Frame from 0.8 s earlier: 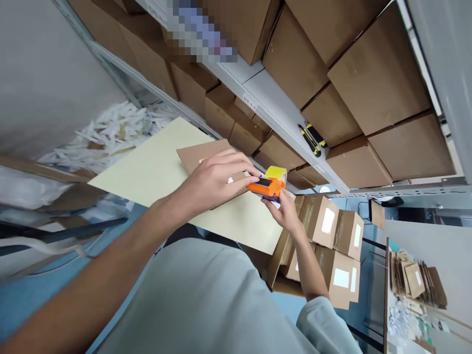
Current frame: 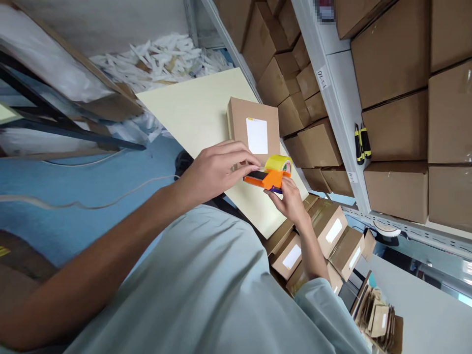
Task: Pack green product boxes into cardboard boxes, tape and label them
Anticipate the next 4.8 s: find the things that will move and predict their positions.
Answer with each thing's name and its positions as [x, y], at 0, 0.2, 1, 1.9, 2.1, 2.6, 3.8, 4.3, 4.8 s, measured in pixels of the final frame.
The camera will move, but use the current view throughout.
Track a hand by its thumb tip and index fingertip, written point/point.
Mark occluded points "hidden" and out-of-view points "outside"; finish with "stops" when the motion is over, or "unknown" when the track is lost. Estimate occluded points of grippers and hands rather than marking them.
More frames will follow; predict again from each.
flat cardboard box with white labels: [253, 132] [253, 132] [253, 132] [253, 132] [254, 134] [262, 151] [246, 144] [245, 148] [241, 148]
orange and blue tape dispenser: [270, 176] [261, 180] [259, 195] [250, 198] [250, 200] [233, 202] [242, 175] [212, 175] [234, 201]
left hand: [256, 164]/[258, 169] [240, 172]/[244, 176] [219, 164]/[221, 166] unknown
right hand: [264, 192]/[264, 181] [254, 197]/[257, 191] [250, 203]/[256, 200] [243, 204]/[247, 203] [243, 206]/[247, 204] [241, 213]/[235, 210] [255, 188]/[249, 189] [211, 186]/[201, 181] [244, 211]/[241, 201]

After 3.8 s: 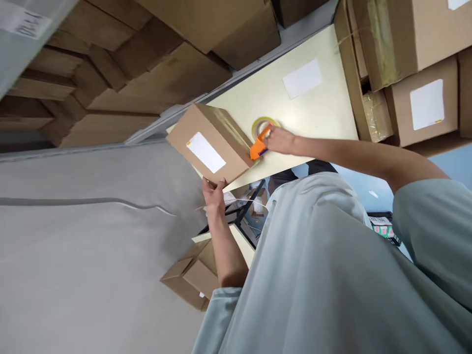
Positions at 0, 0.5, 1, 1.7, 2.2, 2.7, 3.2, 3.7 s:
flat cardboard box with white labels: [210, 148] [215, 151] [217, 152] [211, 148] [210, 149] [216, 146] [210, 145] [169, 165]
orange and blue tape dispenser: [261, 141] [256, 167] [287, 154] [256, 125] [262, 149] [285, 100] [260, 101] [166, 38]
left hand: [226, 173]/[219, 170] [230, 121]/[201, 107] [227, 126]/[195, 113] [248, 149]/[228, 125] [247, 145]/[246, 137] [257, 151]/[253, 144] [257, 147]/[259, 143] [196, 106]/[178, 86]
right hand: [271, 140]/[273, 144] [260, 177]/[257, 180] [295, 156]/[286, 153] [266, 127]/[265, 129] [272, 155]/[266, 156] [295, 105]/[294, 104] [254, 111]/[258, 111] [170, 58]/[178, 38]

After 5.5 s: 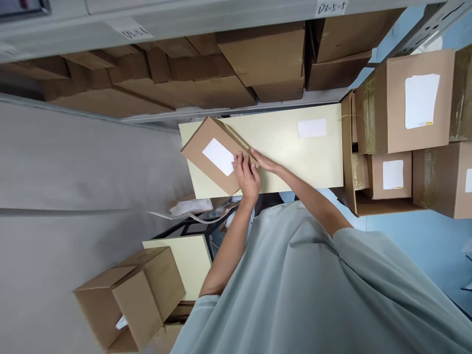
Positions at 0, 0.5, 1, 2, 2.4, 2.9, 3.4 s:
flat cardboard box with white labels: [220, 154] [233, 161] [236, 158] [249, 161] [249, 159] [246, 159] [248, 146]
left hand: [252, 164]/[248, 154] [275, 157]/[263, 143] [190, 125]/[204, 137] [230, 158]/[229, 161] [229, 156]/[230, 155] [226, 158]/[224, 158] [231, 172]/[225, 161]

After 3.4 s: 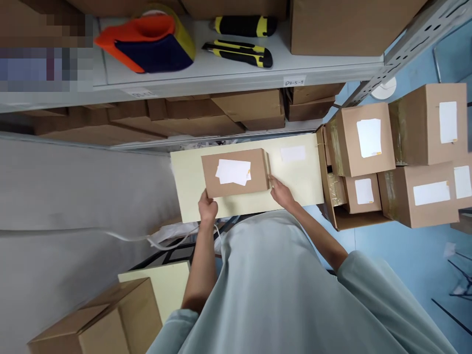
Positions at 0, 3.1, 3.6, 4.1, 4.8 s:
white label with yellow mark: [293, 154] [276, 159] [275, 160] [274, 173] [182, 172]
left hand: [220, 197]/[215, 187] [271, 153]/[272, 156] unknown
right hand: [274, 186]/[267, 177] [285, 160]/[279, 152] [281, 162]/[277, 153] [285, 150]/[284, 160] [187, 189]/[215, 192]

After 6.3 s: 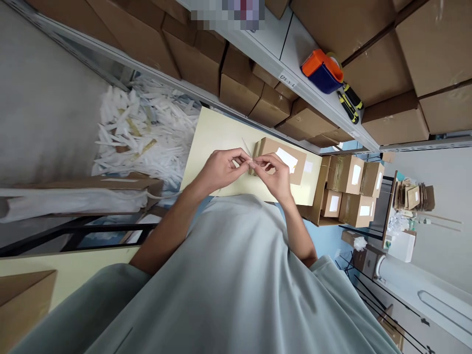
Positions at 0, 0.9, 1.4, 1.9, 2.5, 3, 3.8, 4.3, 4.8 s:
white label with yellow mark: [248, 152] [281, 170] [285, 169] [285, 173] [288, 166] [286, 174] [289, 180] [293, 172] [291, 169]
left hand: [251, 164]/[249, 165] [169, 87]/[114, 60] unknown
right hand: [250, 161]/[254, 164] [290, 169]/[289, 174] [297, 174]/[293, 178] [295, 176]/[292, 181] [279, 185]/[276, 187] [288, 188]/[286, 189] [294, 189]/[294, 192] [303, 179]/[301, 183] [300, 172]/[299, 174]

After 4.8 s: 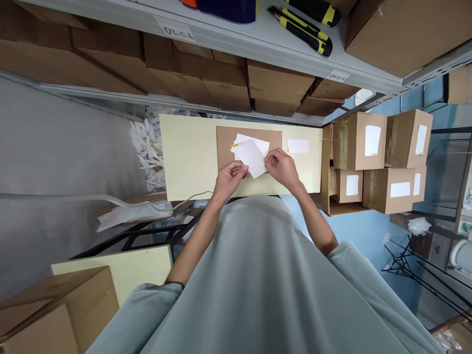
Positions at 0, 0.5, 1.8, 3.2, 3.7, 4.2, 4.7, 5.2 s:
white label with yellow mark: [250, 157] [249, 148] [250, 149] [244, 150] stops
left hand: [252, 165]/[244, 169] [257, 155]/[253, 164] [258, 155]/[252, 163] [243, 157]/[243, 139] [243, 159]/[246, 140] [202, 141]/[203, 120] outside [61, 45]/outside
right hand: [265, 159]/[265, 162] [257, 139]/[257, 142] [258, 139]/[256, 138] [260, 158]/[265, 144] [255, 159]/[261, 145] [247, 150]/[255, 136] outside [197, 104]/[205, 73]

